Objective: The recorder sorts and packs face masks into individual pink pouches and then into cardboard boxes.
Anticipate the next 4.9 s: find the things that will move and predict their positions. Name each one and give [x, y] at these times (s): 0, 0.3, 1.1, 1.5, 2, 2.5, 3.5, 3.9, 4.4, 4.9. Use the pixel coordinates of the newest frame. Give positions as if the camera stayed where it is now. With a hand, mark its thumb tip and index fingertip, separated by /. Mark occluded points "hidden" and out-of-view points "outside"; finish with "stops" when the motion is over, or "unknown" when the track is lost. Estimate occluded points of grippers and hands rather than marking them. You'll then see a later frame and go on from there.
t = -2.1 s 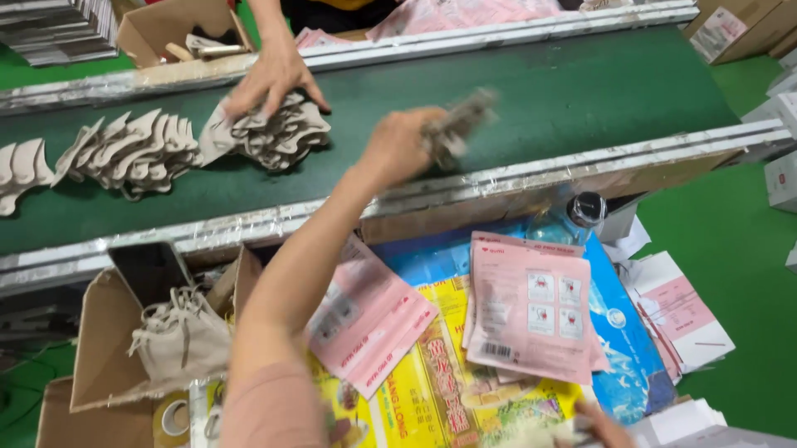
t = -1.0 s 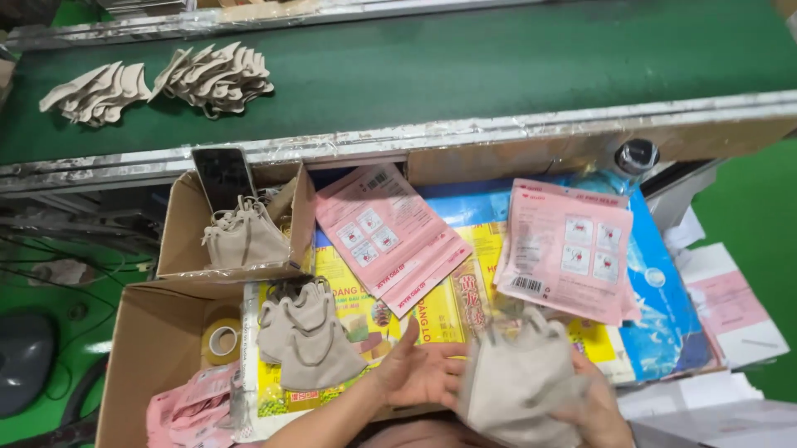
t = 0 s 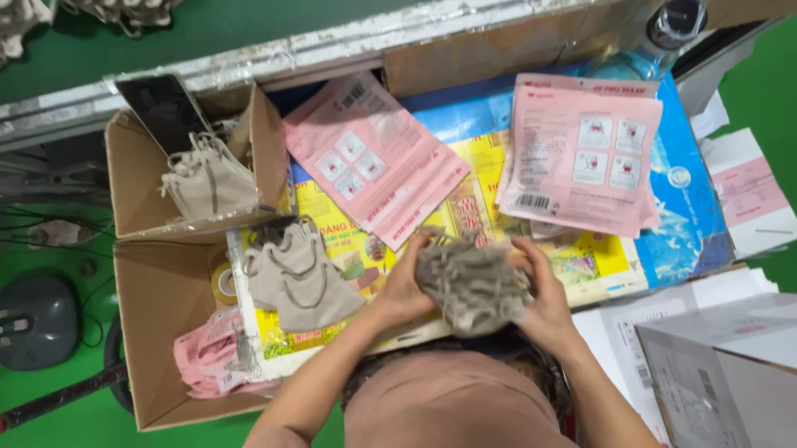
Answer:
stack of grey face masks: [473, 286] [476, 272] [466, 277] [699, 348] [490, 256] [476, 299] [487, 236] [500, 219] [532, 227] [520, 311]
pink mask pouch: [365, 152] [365, 152] [365, 152] [365, 152] [365, 152] [365, 152] [345, 141] [353, 162] [379, 208] hidden
left hand: [455, 298]/[433, 231] [457, 300]/[433, 230] [449, 300]/[447, 249] [378, 263]/[455, 263] [460, 312]/[468, 264] [467, 317]/[475, 254] [391, 188]/[393, 181] [403, 201]/[403, 197] [460, 250]/[454, 244] [493, 309]/[478, 238]
right hand: [498, 300]/[515, 241] [496, 304]/[520, 239] [510, 331]/[531, 229] [525, 302]/[520, 256] [504, 300]/[512, 256] [486, 293]/[492, 249] [472, 257]/[503, 215] [477, 237]/[483, 210] [490, 248]/[485, 230] [525, 306]/[506, 282]

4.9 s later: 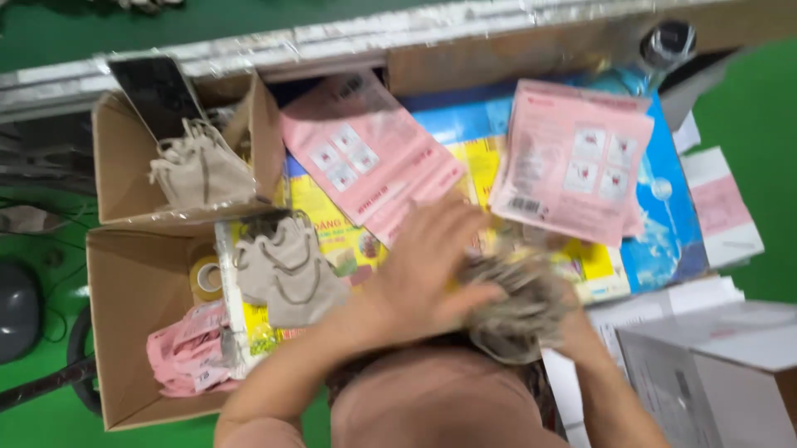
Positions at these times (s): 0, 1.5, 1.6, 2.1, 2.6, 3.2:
pink mask pouch: hidden [546, 336] [549, 335] [554, 340] [595, 174] [596, 220]
stack of filled pink pouches: [575, 162] [575, 162] [575, 162] [575, 162] [584, 162] [590, 202]
left hand: [499, 291]/[488, 219] [515, 321]/[523, 313] [527, 335]/[532, 327] [518, 318]/[527, 309] [557, 139]/[509, 120] [583, 212]/[572, 177]
right hand: [522, 300]/[504, 276] [555, 346]/[558, 341] [534, 352]/[535, 329] [563, 365]/[568, 358] [608, 199]/[680, 158] [597, 242]/[644, 195]

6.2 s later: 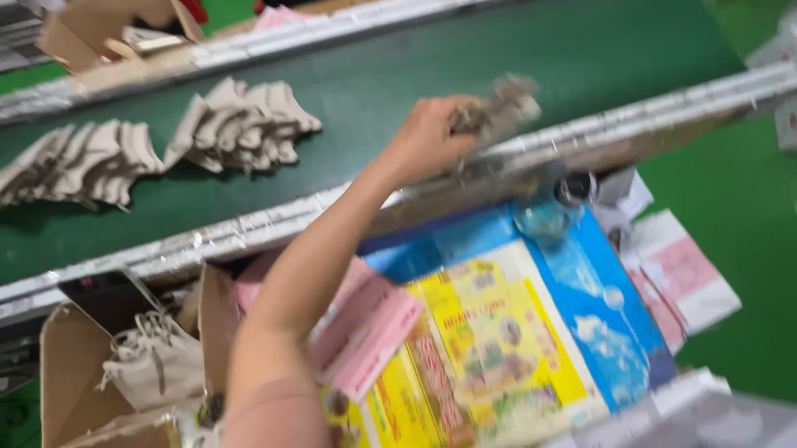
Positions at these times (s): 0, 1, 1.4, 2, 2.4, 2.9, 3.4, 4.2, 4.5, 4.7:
stack of grey face masks: [498, 112] [460, 401] [462, 422] [444, 408] [457, 447] [461, 442] [459, 346] [468, 338] [452, 409] [454, 431]
pink mask pouch: [346, 311] [346, 311] [346, 311] [346, 311] [346, 311] [346, 311] [346, 311] [286, 305] stops
left hand: [465, 146]/[476, 117] outside/[412, 345] [436, 423]/[431, 381] [435, 415]/[427, 360] [436, 430]/[437, 397] outside/[462, 392] [339, 354]/[333, 336] [369, 361]/[352, 319] [424, 416]/[424, 352] [434, 428]/[439, 399]

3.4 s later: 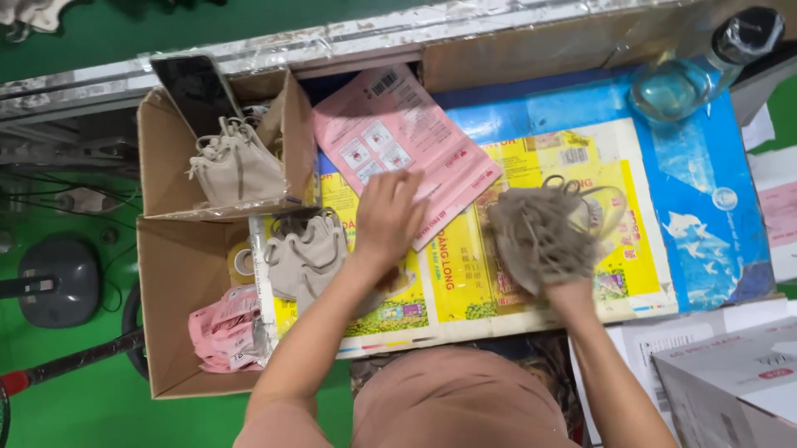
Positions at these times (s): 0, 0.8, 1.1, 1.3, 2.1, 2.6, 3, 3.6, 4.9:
stack of grey face masks: [545, 236] [572, 217] [532, 279] [525, 301] [549, 237] [519, 237] [536, 289] hidden hidden
pink mask pouch: [392, 139] [390, 149] [389, 154] [389, 154] [394, 155] [429, 166] [459, 209] [547, 349] [528, 361]
left hand: [428, 208]/[429, 187] [454, 224]/[446, 181] [490, 288]/[507, 232] [498, 299]/[515, 273] [431, 209]/[428, 207] [457, 214]/[452, 214] [509, 272]/[495, 248] [550, 357]/[557, 311] [548, 354]/[541, 336]
right hand: [522, 271]/[530, 243] [544, 244]/[563, 207] [530, 295]/[547, 239] [522, 299]/[525, 257] [523, 252]/[538, 228] [512, 251]/[514, 228] [507, 284]/[525, 253] [547, 364]/[542, 334] [552, 362]/[563, 333]

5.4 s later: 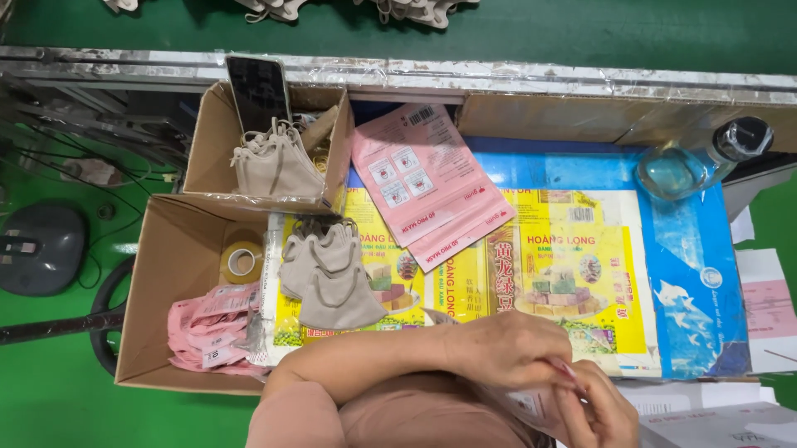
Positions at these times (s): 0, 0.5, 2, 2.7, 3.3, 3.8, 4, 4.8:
pink mask pouch: [536, 398] [542, 375] [631, 240] stops
stack of grey face masks: [417, 11] [417, 11] [599, 233] [544, 342] [521, 316] [511, 363] [496, 355] [547, 247]
pink mask pouch: [418, 174] [418, 174] [418, 174] [418, 174] [418, 174] [418, 174] [418, 174] [471, 192]
left hand: [560, 385]/[558, 371] [543, 342]/[536, 327] [545, 222]/[592, 194] [442, 296]/[499, 286] [475, 325]/[470, 279] [478, 351]/[501, 329] [462, 316]/[481, 305] [478, 247]/[482, 238]
right hand: [563, 392]/[563, 372] [588, 413]/[590, 394] [572, 272]/[637, 210] [560, 365]/[562, 329] [518, 338]/[540, 299] [503, 360]/[515, 305] [494, 355]/[504, 305] [516, 267]/[519, 246]

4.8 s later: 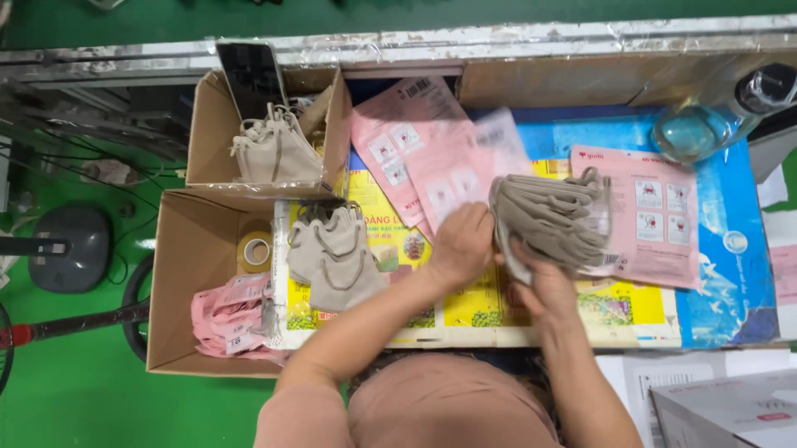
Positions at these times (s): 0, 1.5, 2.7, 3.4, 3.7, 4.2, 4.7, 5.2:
pink mask pouch: [467, 172] [544, 306] [583, 368] [583, 254] [636, 240] [657, 209] stops
stack of grey face masks: outside outside outside outside outside [658, 164] [493, 273] [753, 400]
left hand: [480, 228]/[483, 218] [570, 350]/[575, 305] [567, 347]/[560, 331] [533, 170]/[502, 128] [447, 18]/outside [577, 163]/[605, 139] [479, 317]/[463, 230] [405, 253]/[471, 242]
right hand: [521, 246]/[523, 223] [540, 333]/[537, 298] [586, 380]/[590, 371] [587, 296]/[626, 255] [660, 274]/[724, 250] [657, 260]/[745, 195] [509, 312]/[523, 256] [534, 325]/[541, 280]

